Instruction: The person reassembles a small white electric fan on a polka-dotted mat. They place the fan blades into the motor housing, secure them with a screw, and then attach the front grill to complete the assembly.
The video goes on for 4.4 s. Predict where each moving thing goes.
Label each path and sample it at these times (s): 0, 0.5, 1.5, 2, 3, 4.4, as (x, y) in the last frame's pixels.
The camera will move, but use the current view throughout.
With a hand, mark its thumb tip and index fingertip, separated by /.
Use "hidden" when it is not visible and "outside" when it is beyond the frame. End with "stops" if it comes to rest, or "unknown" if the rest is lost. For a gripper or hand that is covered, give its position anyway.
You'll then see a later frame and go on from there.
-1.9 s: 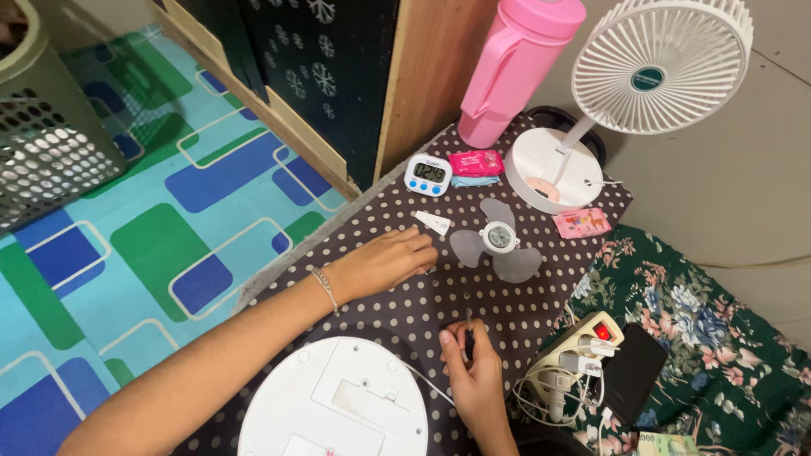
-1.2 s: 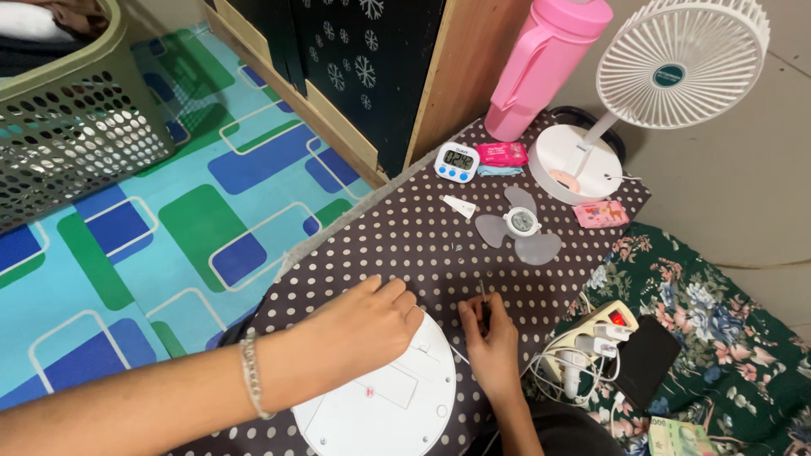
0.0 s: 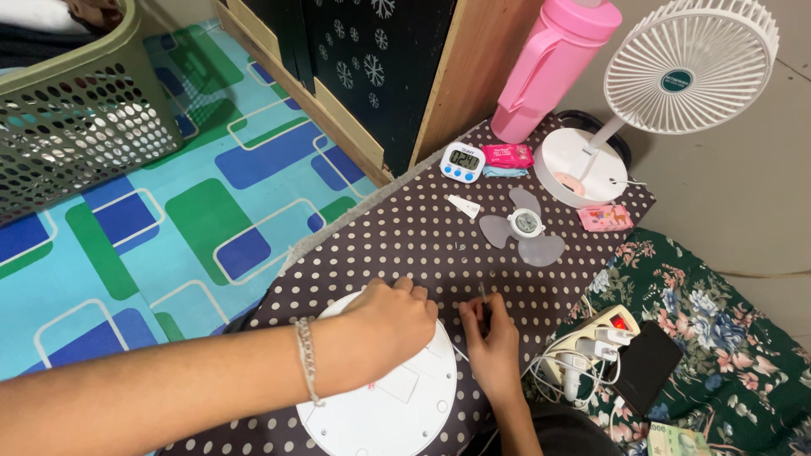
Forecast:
small black-handled screwdriver: (485, 308) (524, 307) (459, 342) (443, 343) (434, 327) hidden
left hand: (370, 366)/(404, 314) (397, 352)/(407, 330) (395, 340)/(396, 338) (395, 339)/(393, 333) (399, 340)/(399, 332) (403, 337)/(396, 322)
right hand: (465, 306)/(474, 315) (526, 320)/(501, 304) (466, 353)/(472, 337) (451, 351)/(455, 333) (425, 334)/(436, 318) (389, 350)/(381, 331)

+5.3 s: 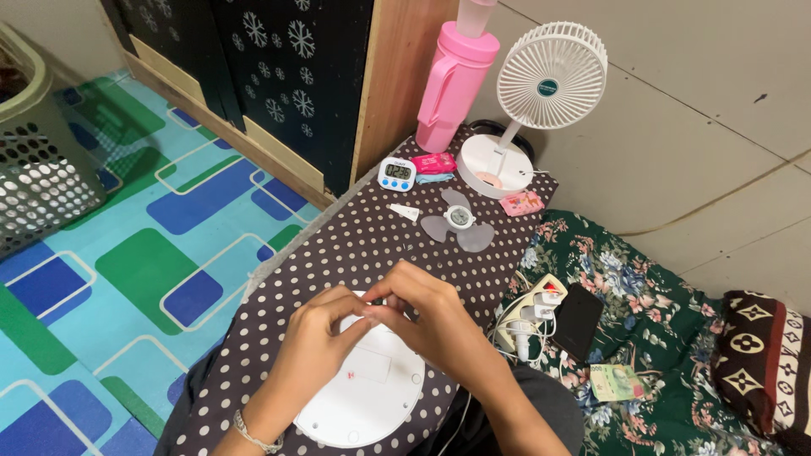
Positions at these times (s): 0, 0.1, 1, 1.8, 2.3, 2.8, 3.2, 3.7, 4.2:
right hand: (371, 316)/(374, 299) (361, 310)/(381, 297) (370, 303)/(386, 295) (380, 300)/(386, 279) (365, 304)/(385, 274) (370, 305)/(402, 296) (384, 312)/(378, 296) (368, 307)/(386, 293) (361, 315)/(385, 304)

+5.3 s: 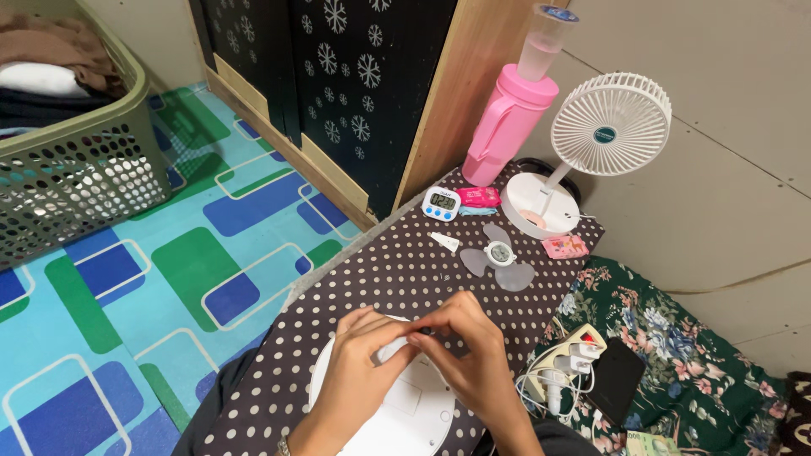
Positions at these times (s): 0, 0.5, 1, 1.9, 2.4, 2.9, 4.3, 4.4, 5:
white round folded fan housing: (383, 394) (383, 394) (383, 394) (383, 394) (383, 394) (383, 394) (442, 423) (439, 420) (427, 402)
small black-handled screwdriver: (422, 332) (416, 335) (424, 329) (415, 336) (412, 341) (417, 338) (426, 374) (435, 366) (434, 356)
left hand: (419, 347)/(416, 332) (419, 348)/(405, 338) (418, 342)/(405, 335) (411, 348)/(402, 334) (414, 351)/(400, 340) (413, 352)/(406, 335) (403, 453)/(364, 409) outside/(362, 412) (368, 418)/(350, 370)
right hand: (412, 339)/(421, 326) (419, 346)/(416, 327) (411, 332)/(432, 326) (410, 349)/(409, 330) (393, 346)/(414, 338) (414, 354)/(416, 336) (432, 373)/(451, 365) (432, 372)/(450, 366) (447, 365)/(451, 356)

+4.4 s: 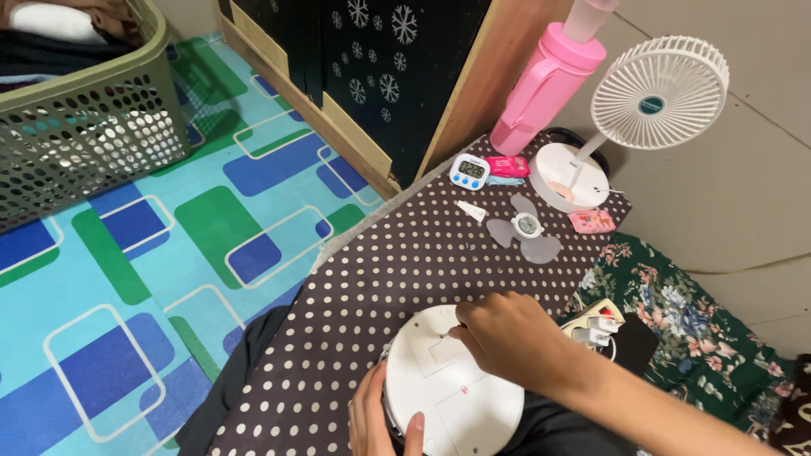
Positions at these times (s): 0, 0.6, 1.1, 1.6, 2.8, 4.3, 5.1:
white round folded fan housing: (454, 381) (445, 365) (431, 357) (422, 350) (451, 381) (428, 367) (433, 381)
small black-handled screwdriver: (456, 331) (459, 320) (449, 309) (436, 308) (449, 329) (439, 322) (539, 306)
left hand: (416, 413)/(379, 371) (387, 377)/(370, 331) (373, 335)/(378, 294) (374, 308)/(392, 275) (412, 421)/(377, 373) (359, 345)/(382, 310) (346, 369)/(347, 336)
right hand: (453, 335)/(471, 330) (471, 330)/(475, 321) (480, 313)/(473, 306) (468, 315)/(469, 313) (446, 333)/(470, 333) (459, 321)/(460, 316) (545, 325)/(529, 318)

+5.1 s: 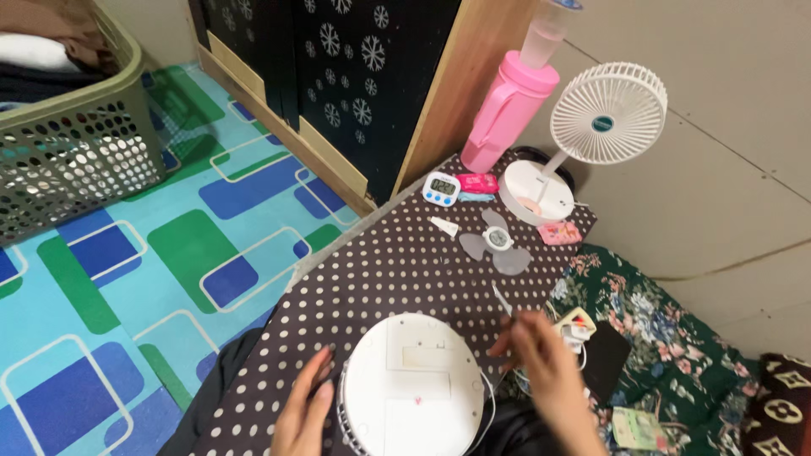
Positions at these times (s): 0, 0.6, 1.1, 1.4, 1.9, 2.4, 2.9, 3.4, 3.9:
white round folded fan housing: (411, 389) (401, 371) (409, 363) (387, 357) (384, 357) (396, 367) (408, 345) stops
small black-handled screwdriver: (509, 312) (480, 411) (479, 396) (473, 406) (524, 411) (471, 354) (513, 337) (507, 343) (536, 337)
small white tapered plastic cover: (446, 227) (446, 227) (446, 227) (446, 227) (446, 227) (446, 227) (446, 227) (444, 239) (442, 257)
left hand: (325, 382)/(325, 350) (363, 388)/(350, 319) (341, 388)/(393, 370) (319, 391)/(353, 393) (314, 372)/(301, 306) (341, 401)/(319, 350) (412, 252)/(420, 233) (450, 241)/(456, 232) (444, 244)/(448, 240)
right hand: (515, 329)/(501, 324) (478, 418)/(470, 410) (477, 402)/(471, 391) (471, 408)/(466, 400) (525, 412)/(518, 401) (469, 363)/(461, 341) (505, 332)/(501, 324) (499, 338)/(495, 328) (525, 336)/(520, 334)

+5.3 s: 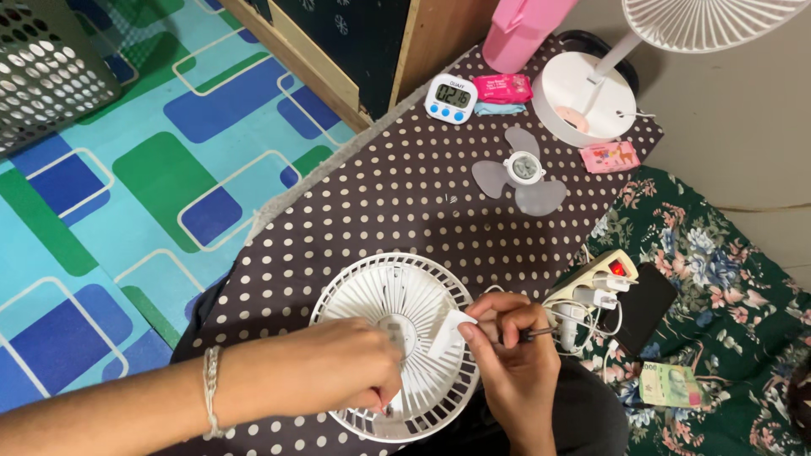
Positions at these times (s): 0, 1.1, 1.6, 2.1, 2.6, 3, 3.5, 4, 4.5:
small black-handled screwdriver: (523, 334) (544, 276) (551, 277) (599, 307) (404, 365) (427, 362) (469, 374) (469, 379) (461, 369)
translucent three-blade propeller with motor: (523, 168) (523, 168) (529, 176) (343, 138) (257, 245) (272, 267) (424, 309) (417, 304) (408, 327)
small white tapered plastic cover: (451, 329) (478, 224) stops
left hand: (374, 417)/(375, 403) (430, 313)/(430, 303) (516, 186)/(545, 163) (357, 158)/(320, 84) (250, 265)/(258, 232) (259, 283)/(268, 260) (430, 336)/(413, 286) (410, 326)/(411, 271) (389, 344)/(417, 245)
right hand: (468, 329)/(506, 336) (512, 261)/(522, 256) (527, 261)/(534, 273) (570, 282)/(579, 291) (381, 377)/(392, 359) (402, 371)/(411, 352) (444, 373)/(440, 362) (450, 375)/(449, 362) (455, 369)/(445, 354)

